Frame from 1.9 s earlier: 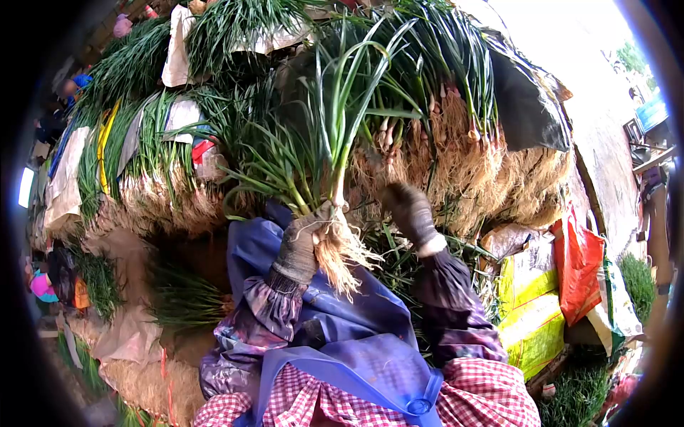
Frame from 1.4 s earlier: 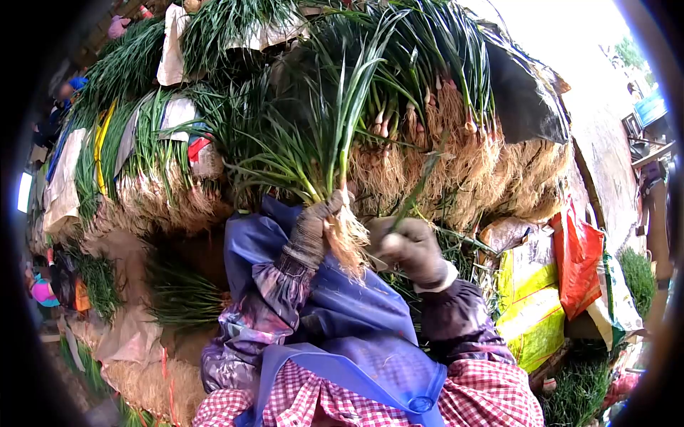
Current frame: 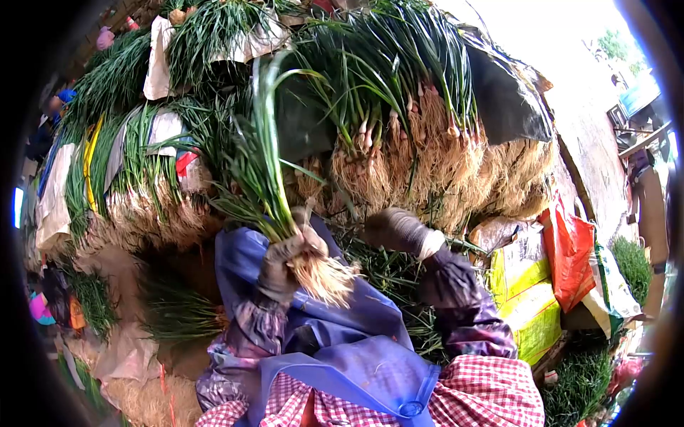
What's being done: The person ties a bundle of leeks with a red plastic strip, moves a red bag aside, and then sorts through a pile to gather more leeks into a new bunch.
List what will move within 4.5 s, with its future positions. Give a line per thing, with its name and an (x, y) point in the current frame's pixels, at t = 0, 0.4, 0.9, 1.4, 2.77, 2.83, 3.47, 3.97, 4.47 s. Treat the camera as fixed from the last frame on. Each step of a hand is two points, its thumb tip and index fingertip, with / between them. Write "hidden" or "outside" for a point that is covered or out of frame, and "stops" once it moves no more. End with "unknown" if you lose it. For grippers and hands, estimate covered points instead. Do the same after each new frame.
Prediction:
bunch of green leeks: (276, 208) (287, 210) (276, 204) (292, 202) (307, 199) (313, 202) (327, 213) (312, 199) (338, 192)
single leek with pink bulb: hidden hidden hidden hidden hidden hidden hidden (471, 108) (397, 149)
left hand: (296, 234)/(306, 218) (312, 227)/(314, 223) (302, 221)/(310, 211) (329, 227)/(330, 219) (318, 223)/(335, 198) (333, 227)/(343, 208) (359, 236)/(363, 227) (329, 228)/(347, 206) (361, 213)/(370, 218)
right hand: (367, 213)/(374, 217) (377, 125)/(385, 123) (394, 109)/(406, 111) (427, 114)/(442, 118) (462, 123)/(473, 126) (457, 123)/(465, 126) (365, 174)/(366, 177) (462, 147)/(475, 149) (381, 242)/(390, 223)

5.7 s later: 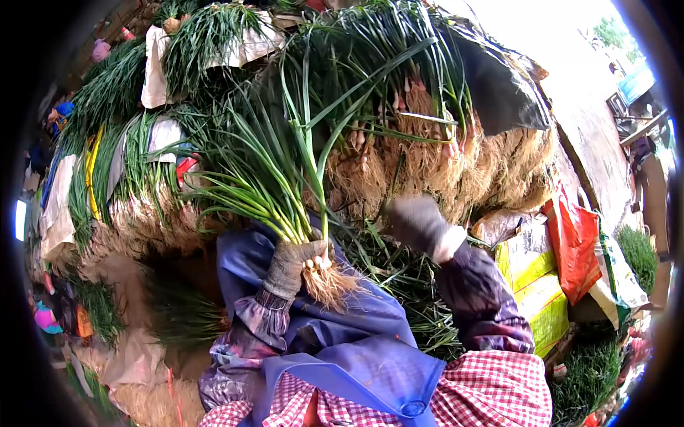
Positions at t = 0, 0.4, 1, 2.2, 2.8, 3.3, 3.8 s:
bunch of green leeks: (286, 213) (277, 225) (298, 208) (293, 214) (286, 219) (294, 220) (297, 224)
single leek with pink bulb: (316, 176) (309, 192) hidden hidden hidden hidden hidden
single leek with forked leaves: hidden hidden (451, 121) (451, 121) (451, 121) (347, 179) (331, 200)
left hand: (322, 244)/(321, 240) (313, 260)/(316, 262) (322, 239)/(328, 228) (322, 244)/(330, 231) (314, 245)/(321, 233) (323, 243)/(332, 234) (323, 244)/(332, 246)
right hand: (381, 232)/(388, 218) (376, 71)/(371, 73) (449, 101)/(454, 100) (482, 121)/(484, 118) (591, 64)/(585, 60) (363, 195)/(360, 185) (337, 231)/(335, 223)

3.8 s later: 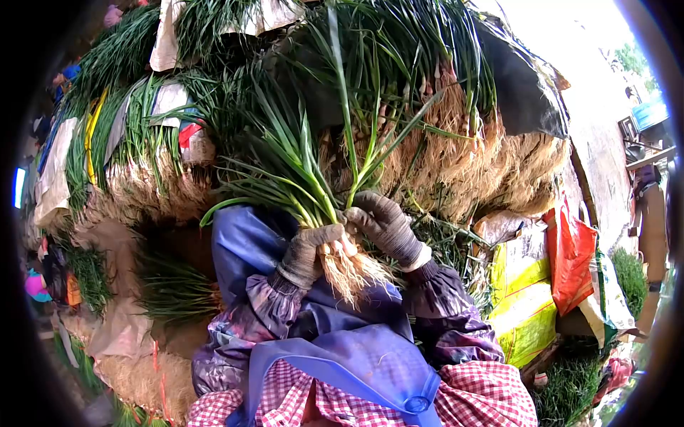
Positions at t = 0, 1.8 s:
bunch of green leeks: (310, 201) (258, 184)
single leek with forked leaves: (355, 179) (282, 123)
left hand: (336, 226)/(345, 228) (265, 229)/(288, 159)
right hand: (352, 213)/(350, 204) (470, 126)/(476, 124)

